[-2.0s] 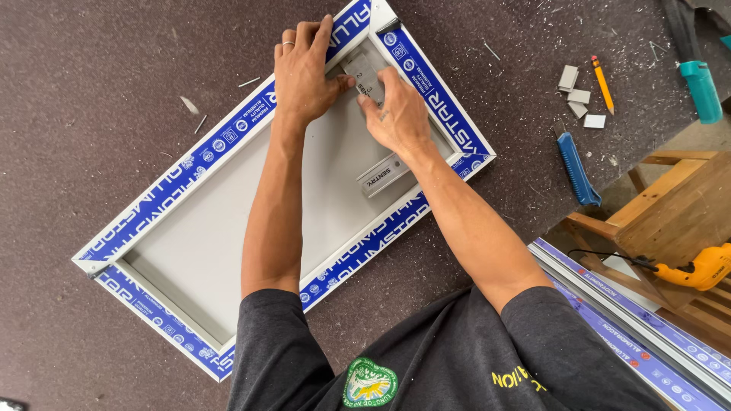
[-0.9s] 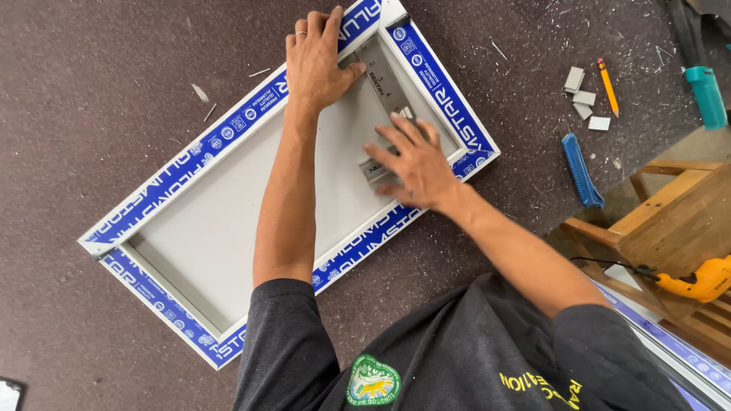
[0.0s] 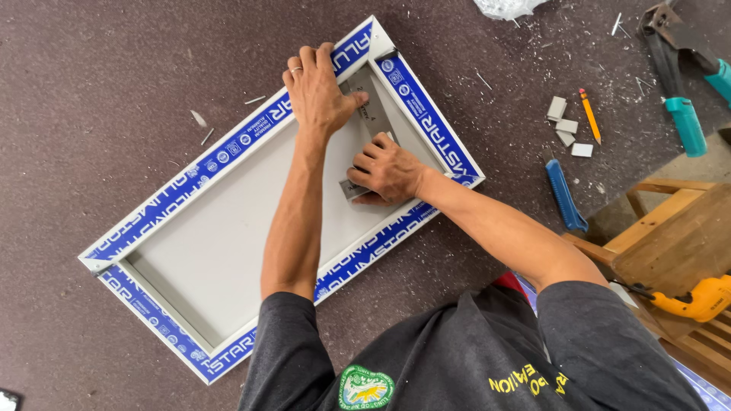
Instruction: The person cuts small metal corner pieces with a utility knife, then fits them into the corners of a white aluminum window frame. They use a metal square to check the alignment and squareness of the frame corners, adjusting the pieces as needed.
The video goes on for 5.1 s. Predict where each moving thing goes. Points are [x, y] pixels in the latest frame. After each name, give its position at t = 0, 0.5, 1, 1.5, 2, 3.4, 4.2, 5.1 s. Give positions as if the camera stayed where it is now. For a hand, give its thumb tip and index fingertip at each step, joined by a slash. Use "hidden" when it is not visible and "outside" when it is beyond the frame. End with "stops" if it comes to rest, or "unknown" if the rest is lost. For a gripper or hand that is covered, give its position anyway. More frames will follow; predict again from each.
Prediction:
steel try square: [375, 137] [451, 198] [550, 227] [547, 226] [546, 230] [450, 186] [388, 199] [400, 125]
small gray rectangular corner piece: [556, 107] [556, 107] [673, 120] [467, 83] [473, 40] hidden hidden hidden
left hand: [367, 99]/[331, 49] [347, 63]/[310, 10] [645, 128]/[663, 110] [463, 86]/[464, 73] [468, 62]/[478, 50] [452, 262]/[414, 189] [382, 226]/[343, 205] [384, 134]/[375, 133]
right hand: [354, 204]/[357, 175] [414, 273]/[410, 244] [485, 267]/[496, 243] [483, 267]/[496, 242] [479, 268]/[492, 244] [420, 259]/[420, 242] [472, 103]/[483, 76] [442, 111]/[476, 48]

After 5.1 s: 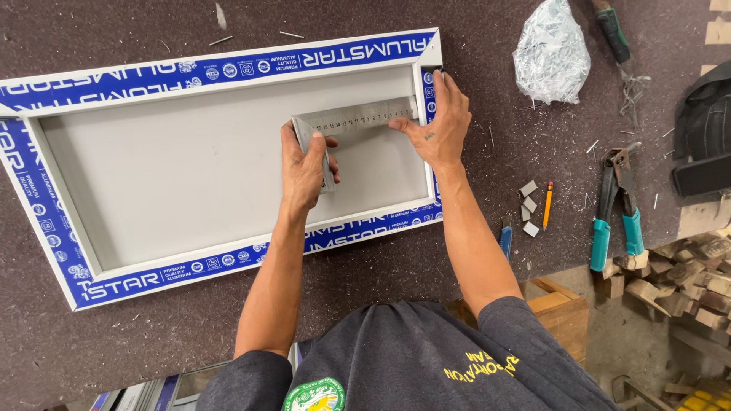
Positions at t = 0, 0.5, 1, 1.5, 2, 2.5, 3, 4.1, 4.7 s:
steel try square: [337, 128] [342, 122] [350, 114] [344, 107] [358, 98] [358, 103] [364, 99] [340, 101] [314, 85]
left hand: [317, 133]/[307, 124] [326, 126]/[316, 117] [337, 120]/[322, 114] [329, 110]/[314, 101] [347, 101]/[334, 95] [347, 105]/[329, 98] [359, 102]/[338, 95] [329, 114]/[318, 109] [299, 96]/[286, 90]
right hand: [384, 127]/[437, 75] [390, 116]/[440, 78] [394, 100]/[443, 78] [393, 102]/[451, 64] [407, 100]/[459, 69] [401, 99]/[461, 67] [405, 93]/[460, 70] [380, 86]/[425, 60] [387, 65]/[423, 36]

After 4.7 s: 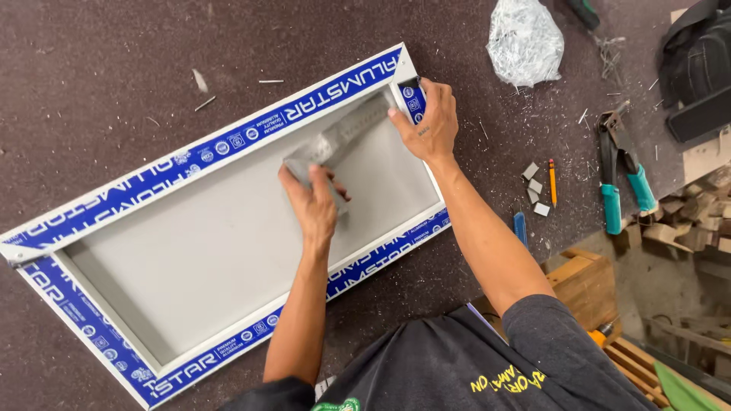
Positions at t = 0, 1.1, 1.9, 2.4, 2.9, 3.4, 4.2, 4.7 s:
steel try square: [326, 146] [328, 149] [389, 287] [393, 293] [414, 285] [414, 285] [414, 285] [406, 295]
small white rectangular corner piece: [541, 209] [541, 209] [541, 209] [536, 267] [244, 333] [55, 277] [38, 298] hidden
left hand: [316, 164]/[301, 157] [322, 165]/[309, 159] [384, 318]/[379, 305] [368, 326]/[349, 309] [163, 363]/[128, 367] [112, 272]/[67, 282] [106, 274]/[62, 282] [98, 265]/[51, 277]
right hand: [392, 114]/[423, 82] [383, 117]/[415, 92] [437, 274]/[435, 274] [515, 236]/[524, 235] [263, 283]/[262, 274] [108, 247]/[112, 231] [97, 257]/[86, 252] [335, 346]/[368, 315]

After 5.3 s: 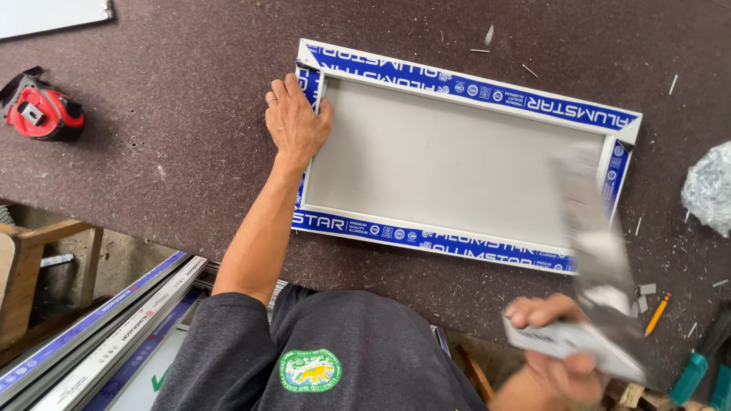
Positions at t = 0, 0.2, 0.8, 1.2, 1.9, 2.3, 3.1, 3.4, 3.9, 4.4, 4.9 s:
steel try square: [594, 274] [441, 180] [393, 142] [392, 140] [393, 138] [390, 137] [389, 127] [392, 128] [442, 185] [581, 262] [561, 286]
small gray rectangular corner piece: [642, 304] [642, 304] [642, 304] [642, 304] [642, 304] [642, 304] [642, 304] [642, 304] [642, 304] [642, 304] [647, 231]
left hand: [324, 104]/[293, 81] [324, 112]/[295, 80] [343, 112]/[295, 80] [342, 113]/[296, 81] [342, 111]/[296, 79] [347, 104]/[299, 81] [338, 97]/[303, 77] [340, 96]/[307, 75] [314, 106]/[274, 95] [257, 124]/[234, 112] [267, 129]/[234, 121]
right hand: [580, 360]/[577, 323] [453, 197]/[446, 191] [410, 145]/[404, 148] [409, 146]/[403, 150] [409, 145]/[403, 149] [401, 144]/[399, 151] [401, 132]/[400, 140] [404, 133]/[401, 141] [466, 201]/[455, 203] [540, 287]/[567, 271] [657, 229]/[661, 226]

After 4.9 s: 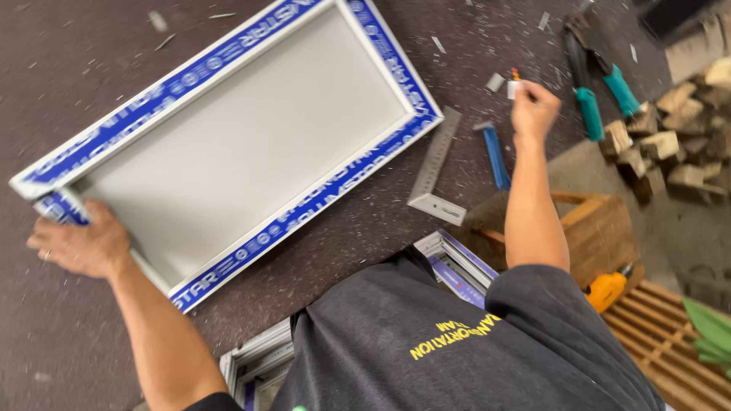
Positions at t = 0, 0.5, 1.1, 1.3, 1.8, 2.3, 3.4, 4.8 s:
steel try square: [432, 177] [432, 177] [432, 177] [432, 177] [432, 177] [456, 198] [161, 163] [141, 161]
small gray rectangular corner piece: [513, 89] [176, 137] [97, 108] [90, 109] [97, 112] hidden hidden hidden
left hand: [94, 212]/[52, 224] [129, 136]/[81, 136] [118, 132]/[71, 129] [115, 133]/[63, 129] [118, 139]/[36, 118] [113, 114]/[103, 76] [25, 83]/[36, 80] [46, 98]/[47, 80]
right hand: [519, 83]/[520, 77] [191, 132]/[191, 121] [114, 108]/[110, 106] [103, 108]/[104, 107] [297, 197]/[309, 170] [422, 236]/[450, 207] [189, 175]/[184, 182] [162, 179]/[164, 191]

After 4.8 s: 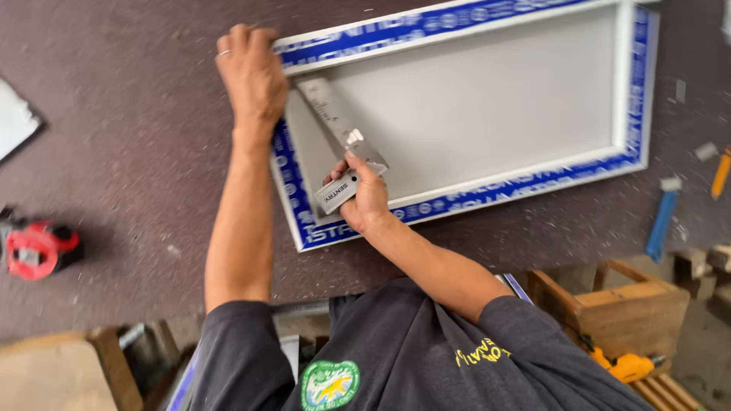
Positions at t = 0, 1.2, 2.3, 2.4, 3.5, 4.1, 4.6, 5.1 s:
steel try square: [348, 139] [597, 225] [597, 225] [597, 225] [597, 225] [615, 201] [453, 159] [373, 145]
small gray rectangular corner piece: [670, 184] [662, 154] [333, 196] [332, 201] hidden hidden hidden hidden
left hand: [267, 57]/[274, 39] [350, 245]/[321, 226] [350, 224]/[308, 206] [350, 223]/[304, 206] [334, 234]/[326, 179] [339, 233]/[326, 180] [343, 233]/[290, 165] [351, 237]/[294, 169]
right hand: [352, 157]/[351, 170] [653, 156]/[669, 146] [331, 183]/[330, 178] [331, 187]/[332, 182] [595, 247]/[570, 248] [615, 226]/[612, 216] [523, 162]/[524, 138] [413, 130]/[417, 116]

